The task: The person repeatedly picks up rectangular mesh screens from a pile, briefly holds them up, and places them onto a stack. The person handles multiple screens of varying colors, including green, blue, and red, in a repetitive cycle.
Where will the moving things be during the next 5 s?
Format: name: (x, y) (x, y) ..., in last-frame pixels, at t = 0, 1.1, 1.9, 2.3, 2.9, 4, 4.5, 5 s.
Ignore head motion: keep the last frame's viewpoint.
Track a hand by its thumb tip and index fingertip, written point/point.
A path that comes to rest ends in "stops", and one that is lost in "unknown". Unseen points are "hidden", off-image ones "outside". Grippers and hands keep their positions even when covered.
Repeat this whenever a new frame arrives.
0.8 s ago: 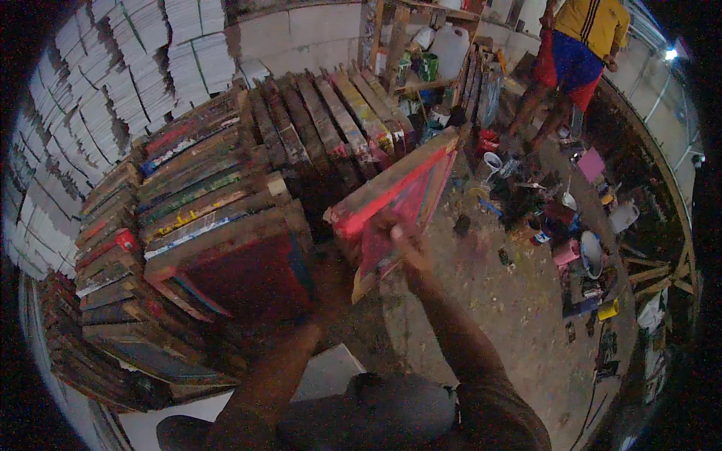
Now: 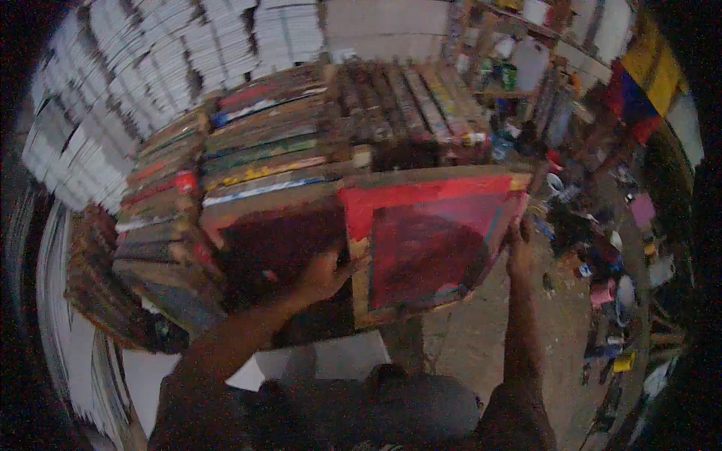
red mesh screen with wooden frame: (432, 242) (307, 267) (305, 267) (304, 271) (309, 271) (304, 272) (310, 263) (292, 237)
blue mesh screen with wooden frame: hidden hidden hidden hidden hidden (480, 135) (500, 161) (472, 219)
left hand: (362, 259)/(357, 244) (242, 279)/(241, 273) (238, 273)/(241, 271) (261, 279)/(253, 277) (307, 316)/(297, 315) (379, 305)/(366, 295) (393, 310)/(380, 293) (424, 283)/(411, 262)
right hand: (521, 229)/(515, 216) (399, 254)/(403, 252) (403, 256)/(408, 244) (399, 265)/(397, 258) (394, 287)/(394, 282) (491, 138)/(479, 140) (522, 185)/(509, 187) (430, 257)/(429, 259)

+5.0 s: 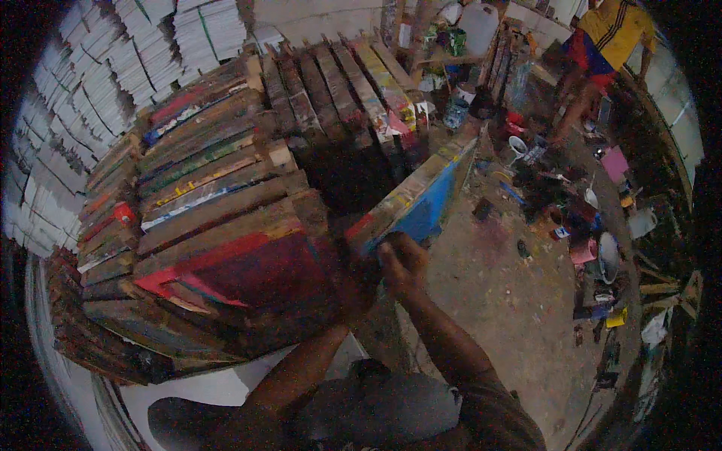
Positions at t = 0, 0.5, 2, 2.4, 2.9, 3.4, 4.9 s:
blue mesh screen with wooden frame: (421, 203) (421, 243) (257, 299) (265, 294) (247, 299) stops
teal-green mesh screen with wooden frame: (399, 79) (399, 79) (399, 79) (399, 79) (399, 79) (404, 93) (416, 244)
left hand: (387, 273)/(369, 252) (383, 291)/(363, 261) (216, 319)/(219, 320) (204, 311)/(216, 320) (320, 364)/(323, 343) (365, 310)/(368, 293) (344, 264)/(339, 221)
right hand: (384, 248)/(383, 249) (466, 222)/(471, 206) (365, 277)/(367, 258) (363, 282)/(367, 273) (401, 189)/(413, 168) (417, 104)/(414, 104) (500, 341)/(510, 302)

